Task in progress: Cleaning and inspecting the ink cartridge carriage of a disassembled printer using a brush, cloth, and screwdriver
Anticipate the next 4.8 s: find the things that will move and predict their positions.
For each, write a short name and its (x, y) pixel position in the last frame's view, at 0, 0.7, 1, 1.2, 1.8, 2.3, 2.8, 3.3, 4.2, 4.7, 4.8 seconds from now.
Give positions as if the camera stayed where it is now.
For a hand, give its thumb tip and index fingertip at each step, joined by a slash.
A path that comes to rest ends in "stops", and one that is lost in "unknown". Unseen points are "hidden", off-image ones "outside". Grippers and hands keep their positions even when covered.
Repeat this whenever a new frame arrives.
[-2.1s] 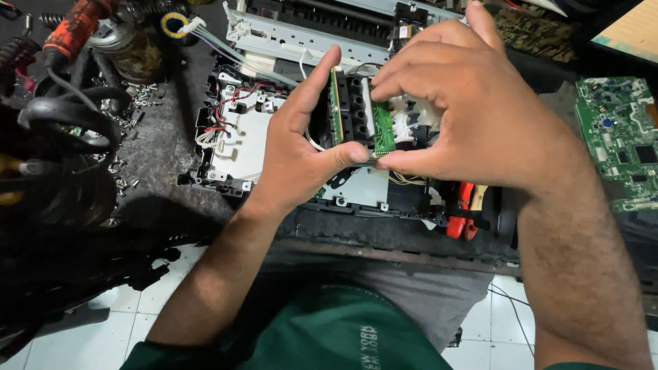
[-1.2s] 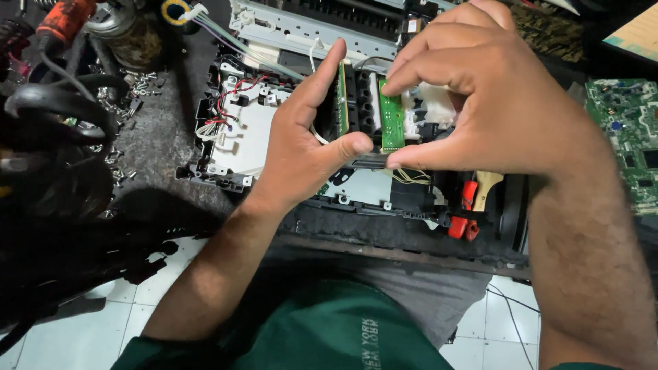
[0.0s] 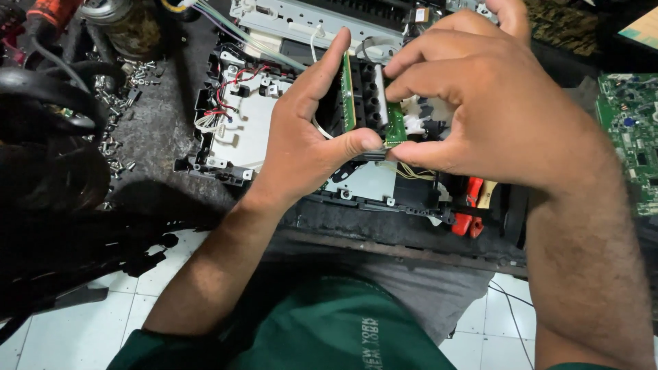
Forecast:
ink cartridge carriage assembly with green boards: (382, 101) (384, 105) (385, 104) (386, 103) (399, 104) (400, 101) (399, 118) (417, 118) (414, 134) stops
left hand: (378, 142)/(341, 34) (380, 144)/(341, 40) (380, 138)/(349, 49) (383, 133)/(358, 58) (400, 140)/(361, 48) (398, 140)/(357, 49) (379, 151)/(361, 59) (376, 161)/(362, 68) (390, 163)/(372, 78) stops
right hand: (390, 154)/(398, 114) (389, 155)/(398, 112) (393, 155)/(399, 92) (389, 155)/(394, 98) (409, 159)/(420, 82) (412, 150)/(421, 82) (405, 169)/(424, 73) (434, 207)/(461, 197) (398, 190)/(420, 180) (395, 187)/(419, 175) (397, 187)/(421, 175)

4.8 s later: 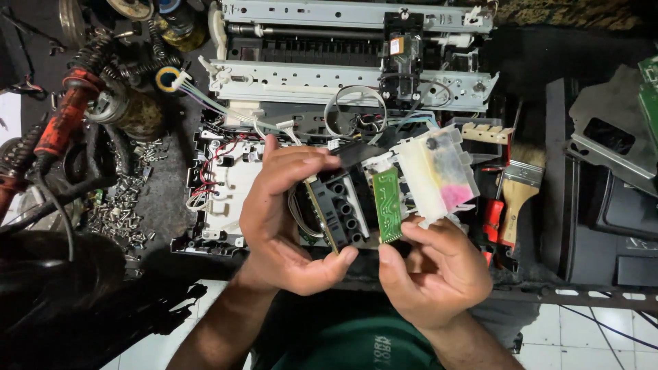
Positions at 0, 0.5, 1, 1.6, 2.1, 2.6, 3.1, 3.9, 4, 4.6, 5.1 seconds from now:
ink cartridge carriage assembly with green boards: (391, 197) (387, 191) (385, 190) (389, 188) (384, 179) (386, 171) (375, 163) (373, 152) (372, 153) (372, 156) (373, 170)
left hand: (350, 248)/(318, 167) (353, 248)/(316, 170) (360, 246)/(320, 172) (355, 246)/(321, 161) (343, 239)/(306, 145) (345, 234)/(304, 138) (342, 226)/(299, 128) (340, 217)/(297, 122) (339, 218)/(298, 123) (333, 216)/(296, 122) (335, 226)/(300, 132)
right hand: (385, 244)/(410, 228) (397, 242)/(419, 221) (384, 229)/(398, 214) (377, 234)/(389, 224) (369, 230)/(382, 215) (375, 219)/(383, 207) (368, 208)/(374, 197) (367, 196)/(370, 186) (363, 197)/(371, 185) (362, 220)/(365, 193) (371, 224)/(366, 205)

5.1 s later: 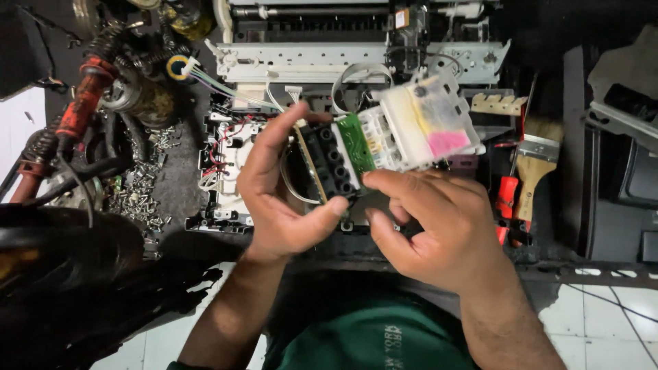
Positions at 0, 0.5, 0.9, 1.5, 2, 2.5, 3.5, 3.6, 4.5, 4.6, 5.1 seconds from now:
ink cartridge carriage assembly with green boards: (378, 142) (381, 153) (372, 145) (373, 146) (352, 112) (355, 129) (365, 134) (368, 130) (366, 127) (366, 129) (361, 110)
left hand: (339, 197)/(303, 105) (346, 208)/(306, 122) (338, 197)/(290, 107) (333, 188)/(292, 106) (310, 134)/(275, 58) (309, 154)/(275, 75) (332, 164)/(293, 84) (334, 160)/(291, 82) (335, 155)/(293, 80) (334, 156)/(292, 80) (329, 133)/(285, 60)
right hand: (378, 199)/(372, 179) (379, 209)/(376, 188) (463, 217)/(459, 199) (443, 184)/(449, 172) (460, 186)/(458, 185) (464, 194)/(455, 172) (457, 187)/(457, 184) (450, 189)/(453, 179) (443, 187)/(453, 178) (437, 186)/(444, 180) (429, 222)/(423, 237)

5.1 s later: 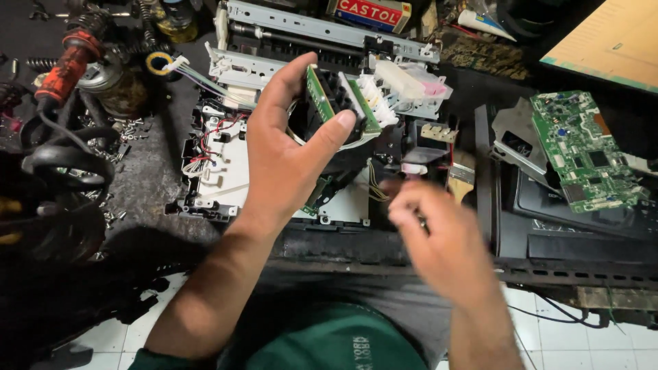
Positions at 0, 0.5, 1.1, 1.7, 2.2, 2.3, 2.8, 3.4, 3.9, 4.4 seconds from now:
ink cartridge carriage assembly with green boards: (370, 101) (393, 97) (404, 149) (393, 169) (384, 173) (383, 171) (380, 170) stops
left hand: (346, 114)/(314, 57) (376, 106)/(342, 43) (394, 179)/(358, 112) (368, 197)/(342, 135) stops
right hand: (397, 207)/(390, 222) (318, 204)/(325, 209) (459, 226)/(457, 230) (447, 196)/(454, 196) (402, 167)/(400, 171) (400, 168)/(400, 170) (395, 167)/(395, 172) (390, 172)/(391, 180) stops

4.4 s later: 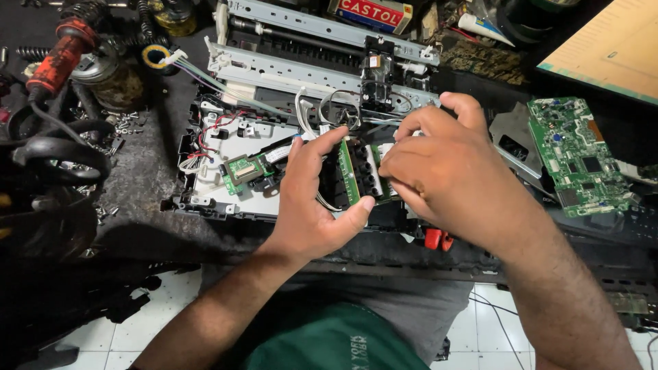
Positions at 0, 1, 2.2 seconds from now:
right hand: (392, 176)/(392, 184) (389, 181)/(384, 165) (388, 169)/(390, 165)

